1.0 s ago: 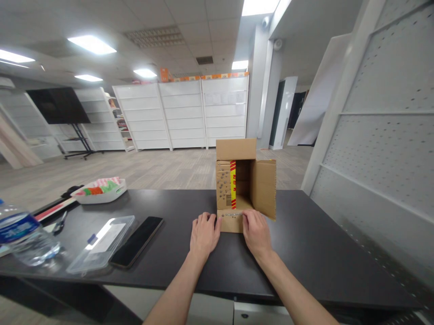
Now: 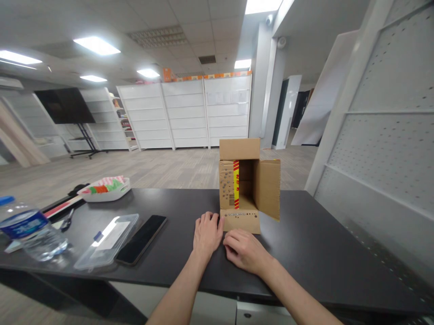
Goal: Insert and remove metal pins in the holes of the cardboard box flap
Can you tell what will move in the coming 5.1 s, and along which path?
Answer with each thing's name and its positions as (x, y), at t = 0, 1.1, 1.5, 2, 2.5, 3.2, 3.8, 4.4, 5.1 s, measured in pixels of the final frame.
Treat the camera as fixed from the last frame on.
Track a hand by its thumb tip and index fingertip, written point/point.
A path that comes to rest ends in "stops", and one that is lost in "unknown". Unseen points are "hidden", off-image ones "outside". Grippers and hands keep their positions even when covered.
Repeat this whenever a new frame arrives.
thin metal pin: hidden hidden hidden hidden hidden hidden hidden (237, 214) (231, 242)
right hand: (229, 245)/(225, 249) (230, 251)/(227, 256) (228, 248)/(225, 251) (234, 233)/(231, 237) (248, 219)/(246, 215) (246, 215)/(245, 216) (243, 214)/(243, 212) (242, 214)/(239, 211) (239, 241)/(235, 246)

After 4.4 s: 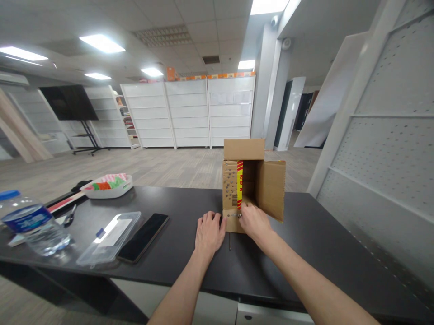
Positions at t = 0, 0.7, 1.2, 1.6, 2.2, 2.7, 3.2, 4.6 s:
thin metal pin: (239, 215) (233, 242) stops
right hand: (244, 215)/(242, 211) (241, 241)/(238, 246) (236, 247)/(232, 252) (235, 249)/(232, 253) (235, 249)/(232, 253) (238, 239)/(234, 241) (246, 218)/(244, 215) (243, 215)/(244, 210)

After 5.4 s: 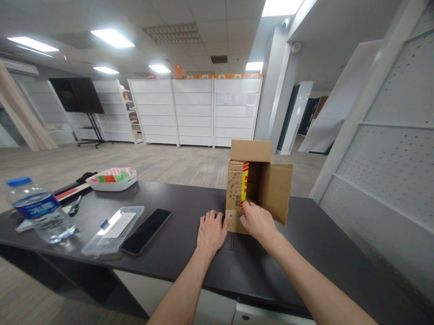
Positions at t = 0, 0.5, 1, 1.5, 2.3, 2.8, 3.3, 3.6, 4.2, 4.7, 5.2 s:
thin metal pin: (241, 210) (238, 229) (235, 240) stops
thin metal pin: hidden hidden hidden hidden hidden hidden hidden hidden (242, 211) (239, 239) (238, 241)
right hand: (247, 215)/(245, 211) (243, 236)/(241, 237) (239, 246)/(236, 249) (236, 249)/(232, 250) (246, 227)/(242, 223) (246, 218)/(245, 217) (245, 217)/(245, 217) (244, 217)/(245, 218) (243, 213)/(242, 212) (243, 237)/(242, 240) (242, 252)/(238, 254)

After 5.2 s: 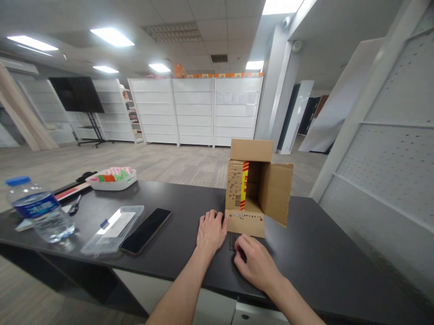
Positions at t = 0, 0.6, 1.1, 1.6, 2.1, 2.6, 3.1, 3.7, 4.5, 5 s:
thin metal pin: hidden hidden hidden hidden hidden hidden (240, 215) (239, 241) (238, 244) (238, 245)
right hand: (241, 252)/(237, 254) (245, 222)/(243, 220) (243, 217)/(243, 218) (243, 216)/(243, 212) (239, 215)/(239, 212) (245, 218)/(242, 214) (244, 215)/(243, 217) (243, 243)/(241, 247) (244, 248)/(241, 252) (244, 249)/(237, 250)

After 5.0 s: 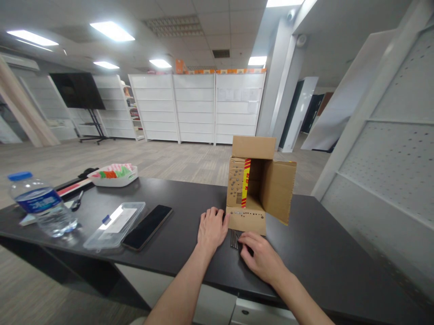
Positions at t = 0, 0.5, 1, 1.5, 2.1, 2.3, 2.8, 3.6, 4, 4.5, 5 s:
thin metal pin: hidden hidden hidden hidden hidden hidden hidden hidden hidden (236, 210) (242, 238)
right hand: (245, 246)/(238, 247) (248, 251)/(234, 241) (245, 250)/(234, 244) (243, 250)/(234, 246) (242, 249)/(235, 247) (241, 249)/(235, 245) (246, 222)/(243, 218) (242, 213)/(242, 212) (239, 214)/(239, 211) (240, 213)/(238, 212) (247, 239)/(244, 243)

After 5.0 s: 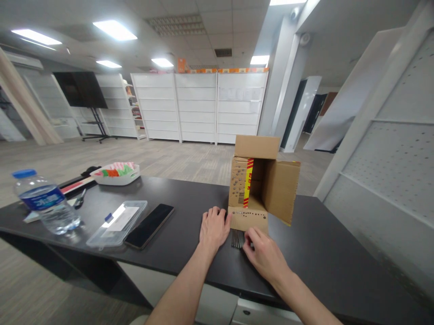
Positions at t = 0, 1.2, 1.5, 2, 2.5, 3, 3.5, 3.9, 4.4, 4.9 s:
thin metal pin: hidden hidden hidden hidden hidden hidden hidden (238, 208) (242, 217) (245, 247)
right hand: (250, 239)/(246, 243) (247, 252)/(243, 253) (246, 249)/(243, 252) (245, 246)/(243, 249) (246, 217)/(244, 214) (242, 214)/(243, 212) (240, 215)/(242, 210) (240, 214)/(240, 212) (245, 219)/(244, 220) (249, 250)/(248, 255)

